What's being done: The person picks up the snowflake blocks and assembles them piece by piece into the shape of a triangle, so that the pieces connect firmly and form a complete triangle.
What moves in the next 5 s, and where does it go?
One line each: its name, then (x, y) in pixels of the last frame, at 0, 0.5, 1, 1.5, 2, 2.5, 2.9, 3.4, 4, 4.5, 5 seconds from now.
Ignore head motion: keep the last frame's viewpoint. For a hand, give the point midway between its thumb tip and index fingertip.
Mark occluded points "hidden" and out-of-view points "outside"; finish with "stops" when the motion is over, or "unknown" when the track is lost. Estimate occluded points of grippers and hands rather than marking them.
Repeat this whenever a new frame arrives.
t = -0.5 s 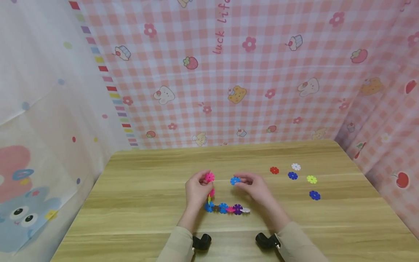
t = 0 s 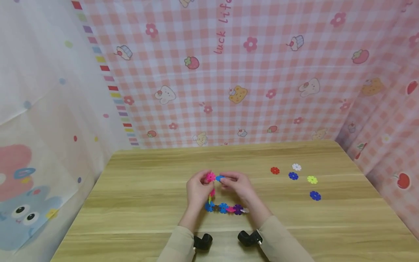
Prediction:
yellow snowflake block: (312, 180) (312, 180) (312, 180) (312, 180) (312, 180) (312, 180) (312, 180) (313, 179) (314, 180) (316, 180) (269, 179)
right hand: (220, 175) (219, 175) (219, 175) (221, 174) (245, 172) (297, 178) (311, 177) (305, 176) (307, 179) (310, 175) (267, 174)

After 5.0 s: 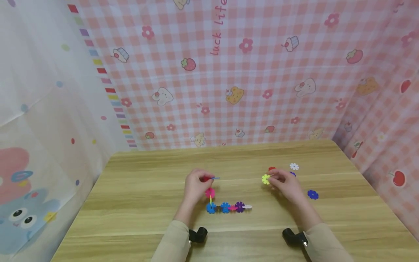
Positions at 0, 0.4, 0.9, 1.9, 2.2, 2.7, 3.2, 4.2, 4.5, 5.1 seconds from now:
yellow snowflake block: (266, 179) (237, 179) (226, 178) stops
red snowflake block: (272, 169) (272, 169) (272, 169) (272, 169) (272, 169) (272, 169) (272, 169) (271, 171) (261, 175) (235, 179)
left hand: (212, 176) (213, 177) (215, 177) (223, 175) stops
right hand: (264, 174) (237, 176) (226, 174) (227, 172) (229, 173) (255, 169) (270, 165) (267, 169) (259, 172) (236, 177)

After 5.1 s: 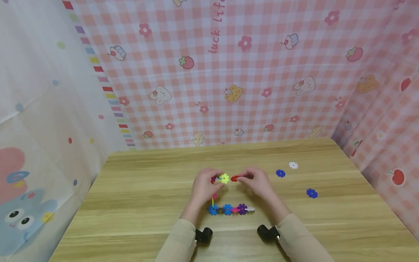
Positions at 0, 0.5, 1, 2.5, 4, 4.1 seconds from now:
right hand: (235, 176) (233, 177) (231, 178) (259, 168) (288, 169) (288, 169)

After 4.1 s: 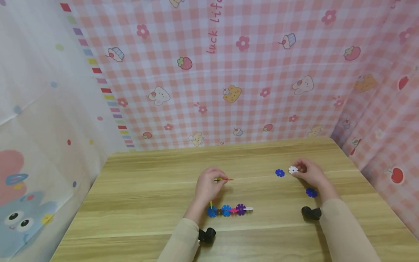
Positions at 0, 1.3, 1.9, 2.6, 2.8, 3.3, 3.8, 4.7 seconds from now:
white snowflake block: (293, 170) (243, 180) (235, 179) (235, 178) (235, 178) (237, 176) (233, 179) (233, 179)
right hand: (287, 168) (243, 176) (235, 176) (234, 175) (235, 175) (237, 174) (234, 176) (235, 177)

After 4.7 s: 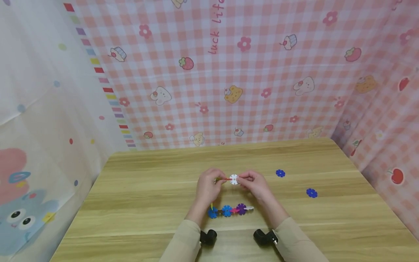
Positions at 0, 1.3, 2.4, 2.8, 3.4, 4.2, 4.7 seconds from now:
dark blue snowflake block: (280, 173) (280, 173) (280, 173) (280, 174) (259, 181) (240, 179) (237, 180)
right hand: (235, 177) (237, 175) (275, 169) (276, 172) (258, 177) (241, 177) (238, 178)

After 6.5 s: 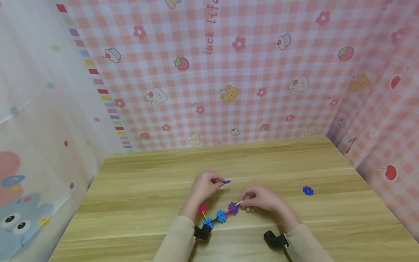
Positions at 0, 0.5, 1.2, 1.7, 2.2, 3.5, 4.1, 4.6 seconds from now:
multicolored chain of snowflake blocks: (217, 218) (226, 218) stops
dark blue snowflake block: (308, 191) (308, 191) (307, 191) (307, 190) (307, 190) (273, 185) (231, 176) (227, 177)
right hand: (238, 201) (238, 182) (280, 175) (300, 183) (302, 186) (269, 180) (230, 171) (226, 171)

